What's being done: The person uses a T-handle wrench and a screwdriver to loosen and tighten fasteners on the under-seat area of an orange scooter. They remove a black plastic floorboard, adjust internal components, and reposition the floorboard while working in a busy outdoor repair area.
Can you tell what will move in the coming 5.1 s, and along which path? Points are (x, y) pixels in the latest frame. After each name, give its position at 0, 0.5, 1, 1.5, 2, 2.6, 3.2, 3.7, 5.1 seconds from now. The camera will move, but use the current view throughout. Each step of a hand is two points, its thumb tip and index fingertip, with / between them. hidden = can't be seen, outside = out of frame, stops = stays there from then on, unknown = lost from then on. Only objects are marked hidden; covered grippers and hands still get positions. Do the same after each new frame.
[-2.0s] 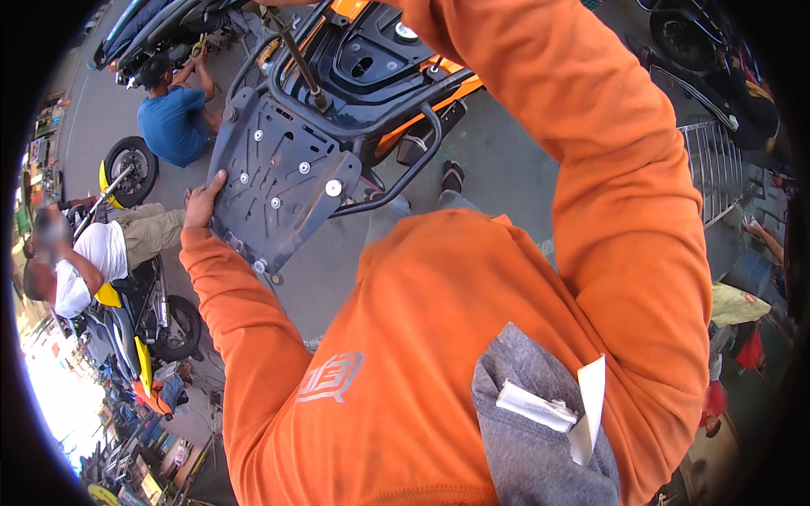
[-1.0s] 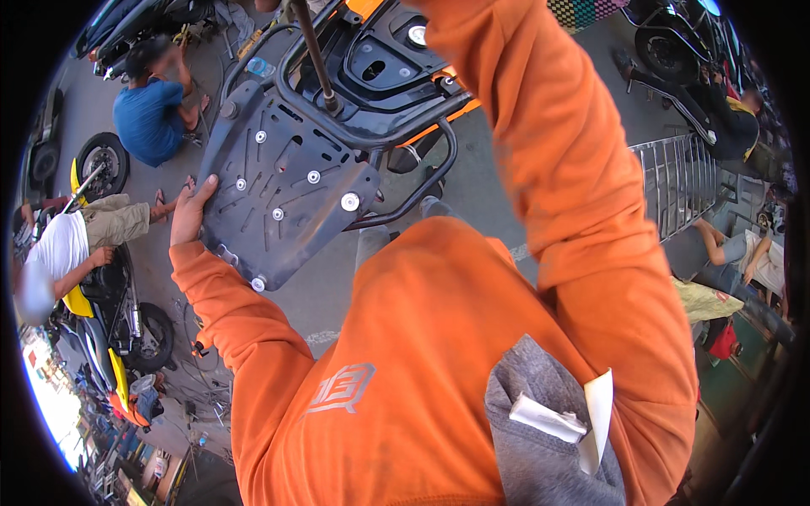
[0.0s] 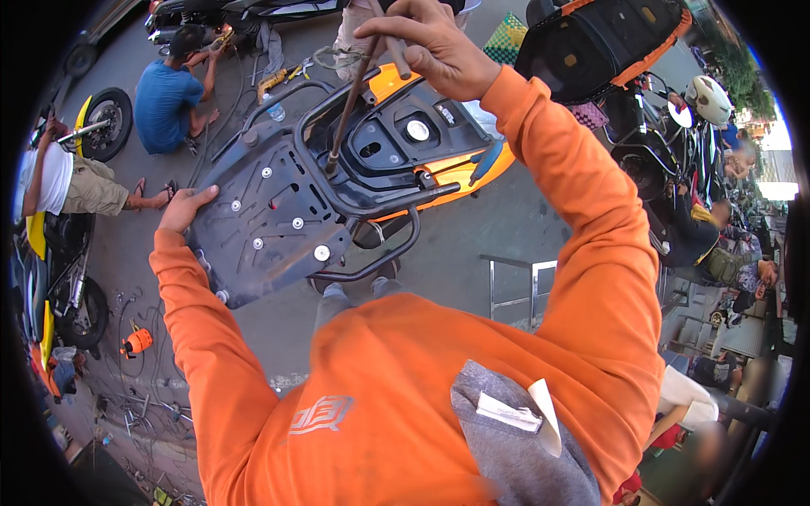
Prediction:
rusty metal T-handle socket wrench: (356, 86) (340, 105) (362, 111) (654, 121) (554, 134) (494, 129) (486, 131) (495, 136) (454, 125)
left hand: (213, 184)/(211, 199) (221, 182)/(217, 198) (220, 174)/(218, 183) (194, 165)/(187, 165) (354, 134)/(351, 127) (389, 132)/(355, 121) (403, 114)/(378, 109) (414, 109)/(392, 100) (335, 183)/(324, 170)
right hand: (398, 62)/(368, 33) (352, 41)/(381, 32) (395, 15)/(432, 18) (711, 152)/(696, 152) (594, 160)/(583, 166) (551, 132)/(542, 142) (552, 131)/(542, 143) (565, 146)/(553, 157) (530, 125)/(521, 140)

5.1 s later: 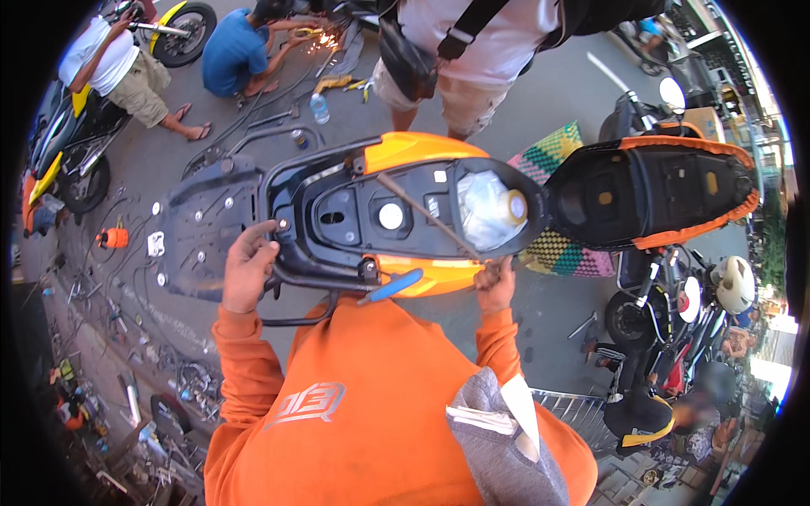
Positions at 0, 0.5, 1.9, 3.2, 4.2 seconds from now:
rusty metal T-handle socket wrench: (437, 223) (463, 226) (475, 333) (493, 300) (413, 223)
left hand: (274, 242)/(275, 223) (337, 306)/(333, 276) (436, 373)/(442, 347) (342, 162)/(336, 138) (322, 163)/(319, 163)
right hand: (513, 256)/(495, 266) (527, 264)/(509, 273) (525, 327)/(513, 338) (554, 285)/(535, 301) (376, 153)/(378, 157)

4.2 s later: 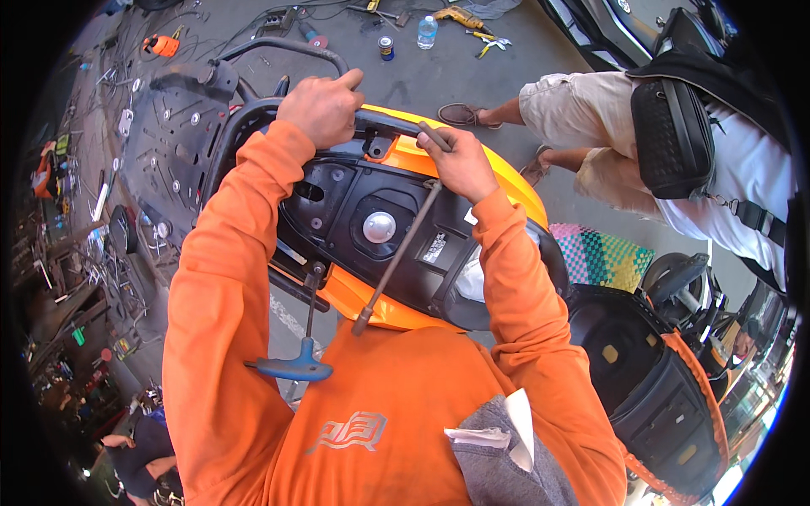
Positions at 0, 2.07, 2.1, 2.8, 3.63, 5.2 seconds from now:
rusty metal T-handle socket wrench: (402, 249) (384, 215) (384, 216) (393, 233) (408, 243) (511, 349)
left hand: (346, 112)/(343, 109) (341, 106)/(343, 98) (341, 106)/(343, 98) (340, 117)/(342, 112) (348, 117)/(348, 108) outside
right hand: (420, 140)/(423, 143) (415, 129)/(423, 119) (415, 128)/(425, 116) (428, 141)/(427, 125) (461, 164)/(459, 159) (558, 399)/(531, 388)

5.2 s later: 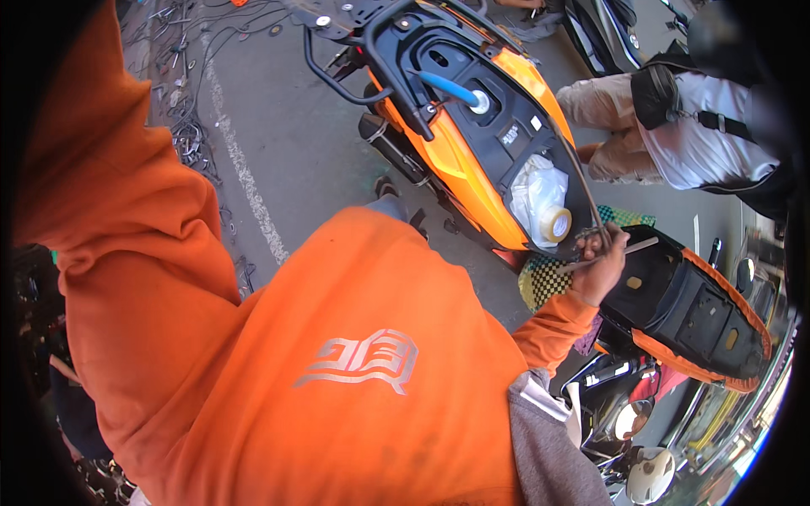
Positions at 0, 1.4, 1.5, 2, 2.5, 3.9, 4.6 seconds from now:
rusty metal T-handle socket wrench: (585, 187) (241, 73) (230, 53) (256, 26) (262, 19) (248, 63) (285, 109)
left hand: (59, 295)/(121, 173) (167, 89)/(173, 78) (195, 130)/(197, 123) (225, 36)/(232, 38) outside (279, 14)/(286, 18) (228, 113)/(235, 119)
right hand: (628, 235)/(604, 230) (262, 75)/(259, 70) (260, 54)/(256, 46) (283, 29)/(282, 34) (257, 64)/(264, 61) (230, 92)/(233, 89) (281, 105)/(298, 110)

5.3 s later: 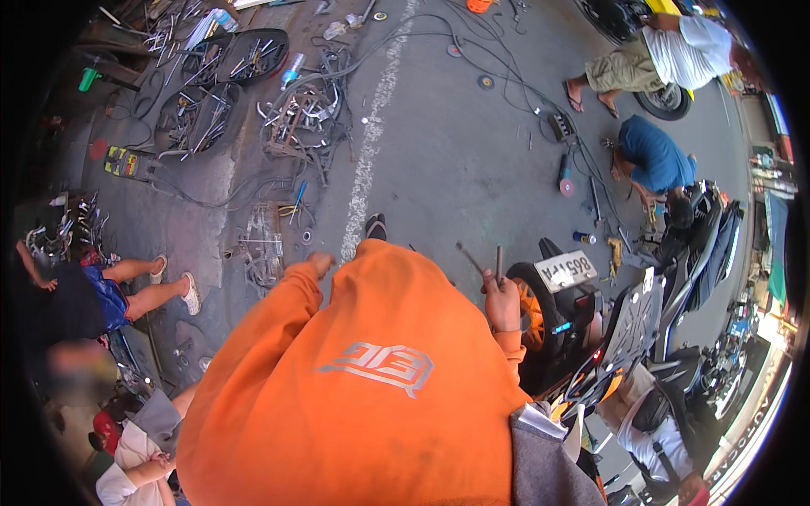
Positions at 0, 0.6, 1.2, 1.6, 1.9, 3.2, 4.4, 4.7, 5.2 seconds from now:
rusty metal T-handle socket wrench: (478, 267) (427, 183) (305, 164) (262, 163) (246, 163) (469, 220) (632, 399) (610, 403) (578, 391)
screwdriver with blue and black handle: hidden hidden hidden (237, 111) (237, 111) (413, 425) (597, 437) (594, 430) (580, 421)
left hand: (334, 259)/(328, 269) (392, 183)/(398, 200) (298, 163)/(310, 167) (263, 166)/(270, 168) (252, 166)/(257, 168) (467, 209)/(441, 206) (622, 389)/(618, 378) (604, 393)/(601, 383) (568, 390)/(568, 381)
right hand: (486, 271)/(484, 290) (439, 212)/(444, 226) (347, 154)/(328, 146) (246, 108)/(246, 109) (246, 123)/(248, 119) (393, 403)/(394, 402) (579, 447)/(586, 436) (577, 438)/(584, 429) (566, 428)/(569, 420)

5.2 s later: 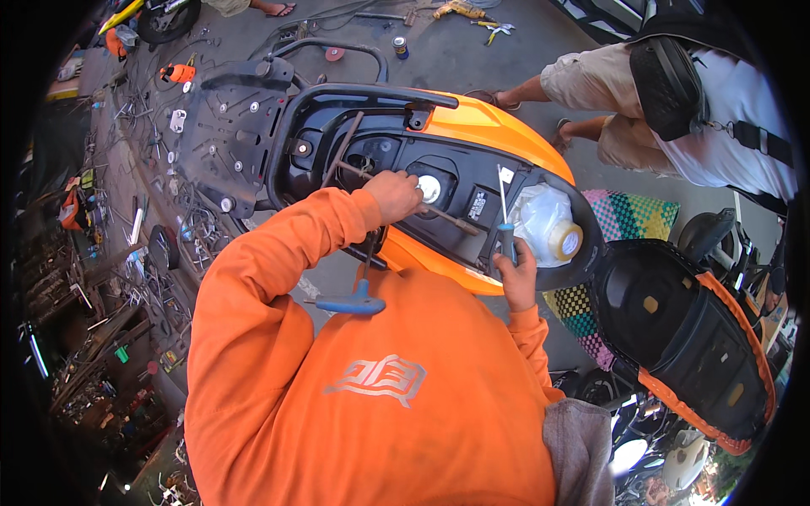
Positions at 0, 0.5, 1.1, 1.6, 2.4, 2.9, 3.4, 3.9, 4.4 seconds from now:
rusty metal T-handle socket wrench: (411, 202) (408, 192) (423, 196) (418, 195) (417, 195) (418, 195) (414, 193) (393, 186) (393, 186)
screwdriver with blue and black handle: (506, 226) (481, 216) (498, 218) (497, 217) (452, 151) (425, 130) (414, 123) (408, 123) (407, 122)
left hand: (419, 211)/(407, 201) (396, 201)/(404, 190) (393, 205)/(399, 194) (392, 202)/(400, 195) (399, 204)/(402, 195) (403, 199)/(403, 196) (405, 202)/(404, 196) (383, 141)/(392, 123) (400, 102)/(397, 90)
right hand: (497, 255)/(500, 238) (478, 245)/(486, 227) (489, 240)/(502, 231) (488, 241)/(502, 229) (472, 190)/(473, 162) (455, 156)/(452, 141) (436, 134)/(433, 115) (437, 144)/(429, 135) (440, 143)/(438, 137)

